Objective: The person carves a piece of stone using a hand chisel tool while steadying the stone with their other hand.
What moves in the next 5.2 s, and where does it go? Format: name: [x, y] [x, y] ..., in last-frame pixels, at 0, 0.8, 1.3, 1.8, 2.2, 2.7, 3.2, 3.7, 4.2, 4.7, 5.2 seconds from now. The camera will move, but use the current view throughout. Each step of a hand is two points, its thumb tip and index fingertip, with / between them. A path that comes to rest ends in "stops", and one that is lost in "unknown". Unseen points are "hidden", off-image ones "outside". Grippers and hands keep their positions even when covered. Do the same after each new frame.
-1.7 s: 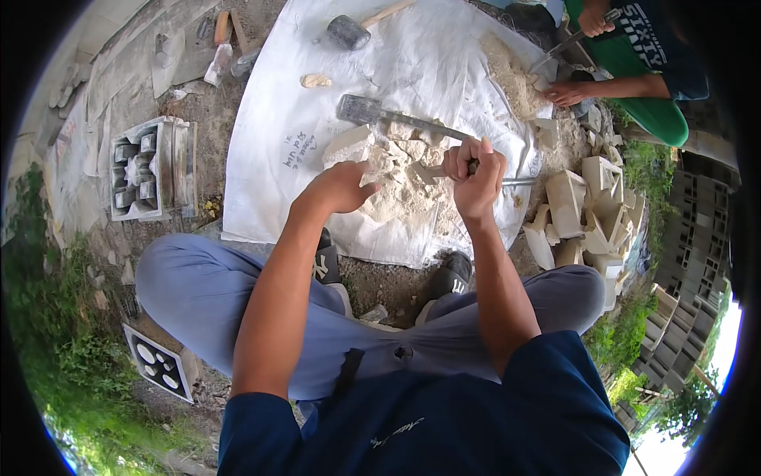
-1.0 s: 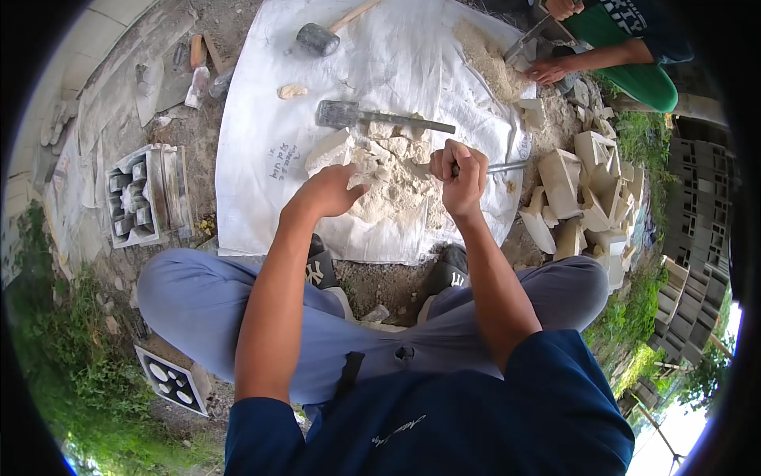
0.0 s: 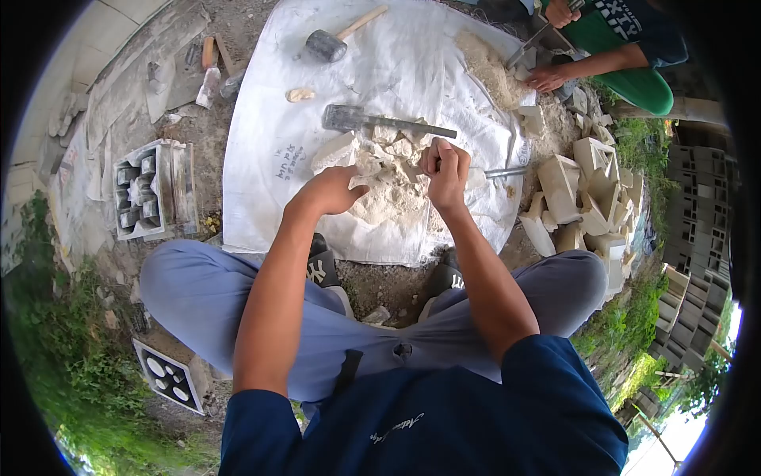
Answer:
right hand: [442, 141]/[437, 167] [458, 141]/[443, 169] [444, 150]/[433, 175] [459, 135]/[447, 165] [454, 143]/[441, 172] [442, 145]/[437, 171] [454, 135]/[441, 165] [428, 152]/[430, 176] [437, 137]/[435, 164] [424, 145]/[430, 173] [424, 145]/[430, 174]

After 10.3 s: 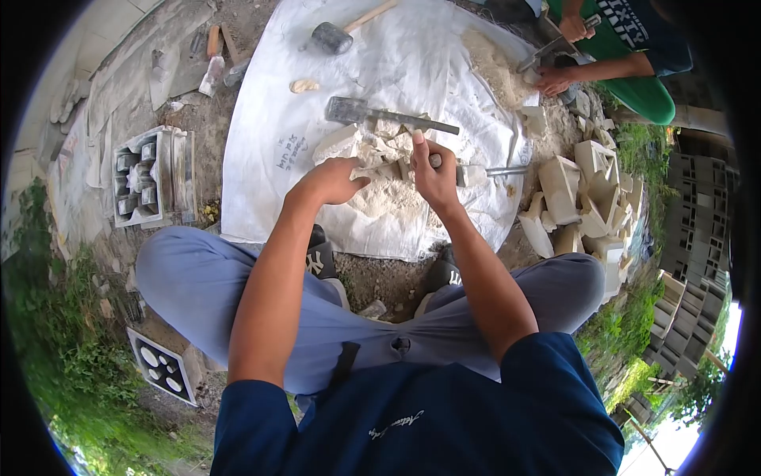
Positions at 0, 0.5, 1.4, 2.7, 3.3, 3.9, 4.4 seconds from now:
metal chisel hammer: [409, 168] [416, 177] [409, 168] [405, 172] [403, 196] [410, 190] [398, 192]
right hand: [418, 133]/[421, 166] [425, 135]/[423, 172] [427, 130]/[423, 160] [415, 137]/[415, 168] [418, 165]/[421, 195] [441, 160]/[432, 192] [421, 173]/[423, 200]

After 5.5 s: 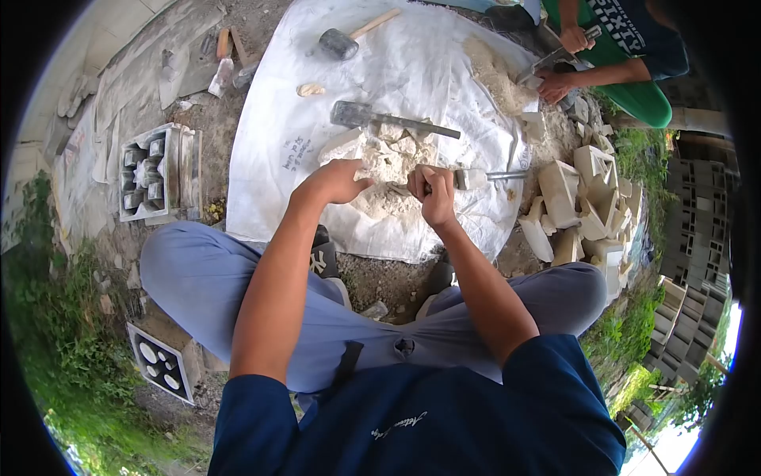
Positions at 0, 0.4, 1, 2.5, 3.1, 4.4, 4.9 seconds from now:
metal chisel hammer: [407, 187] [409, 185] [404, 191] [406, 194] [404, 196] [396, 206] [401, 203]
right hand: [426, 169]/[426, 194] [430, 166]/[425, 192] [428, 161]/[423, 195] [427, 161]/[426, 198] [416, 166]/[419, 200] [399, 183]/[408, 214] [416, 169]/[421, 205]

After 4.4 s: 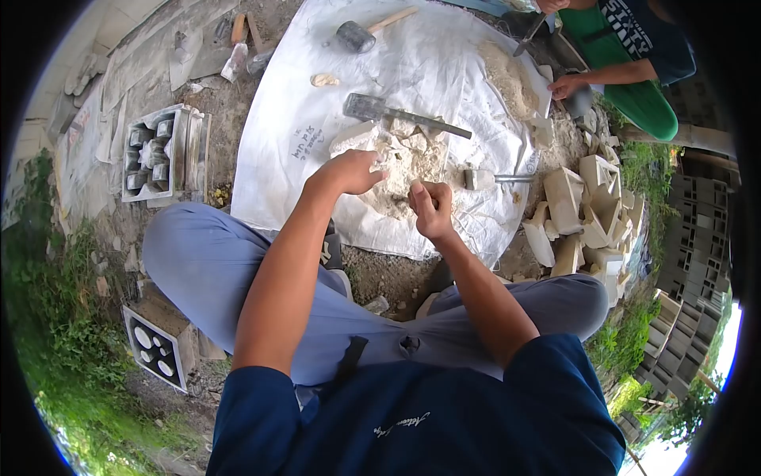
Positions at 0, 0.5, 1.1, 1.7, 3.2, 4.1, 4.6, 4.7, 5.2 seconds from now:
metal chisel hammer: [408, 200] [414, 197] [416, 200] [415, 204] [416, 204] [442, 201] [449, 211] [442, 213] [455, 221]
right hand: [413, 177]/[419, 208] [431, 164]/[433, 200] [431, 168]/[433, 202] [426, 175]/[432, 209] [437, 169]/[434, 205] [468, 158]/[465, 197] [473, 180]/[464, 209] [456, 184]/[452, 212] [478, 194]/[465, 226]

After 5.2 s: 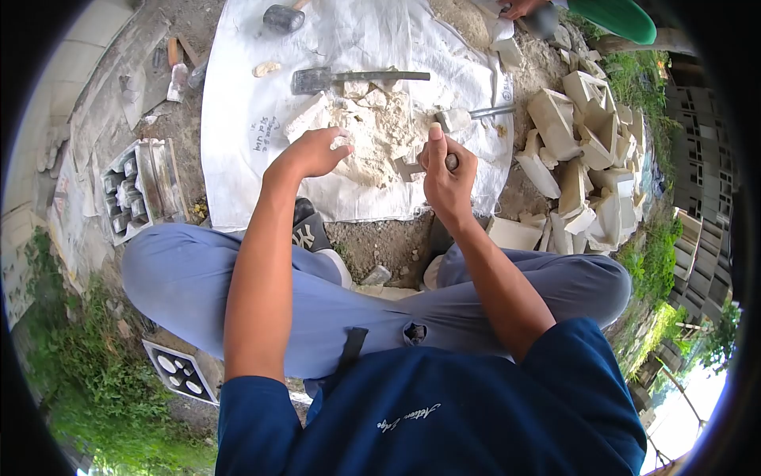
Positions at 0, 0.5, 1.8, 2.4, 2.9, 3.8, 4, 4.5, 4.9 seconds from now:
right hand: [433, 131]/[430, 170] [416, 138]/[419, 169] [422, 140]/[423, 170] [432, 132]/[432, 168] [419, 133]/[418, 169] [416, 131]/[420, 162] [414, 137]/[420, 167] [420, 128]/[424, 162] [418, 128]/[422, 161]

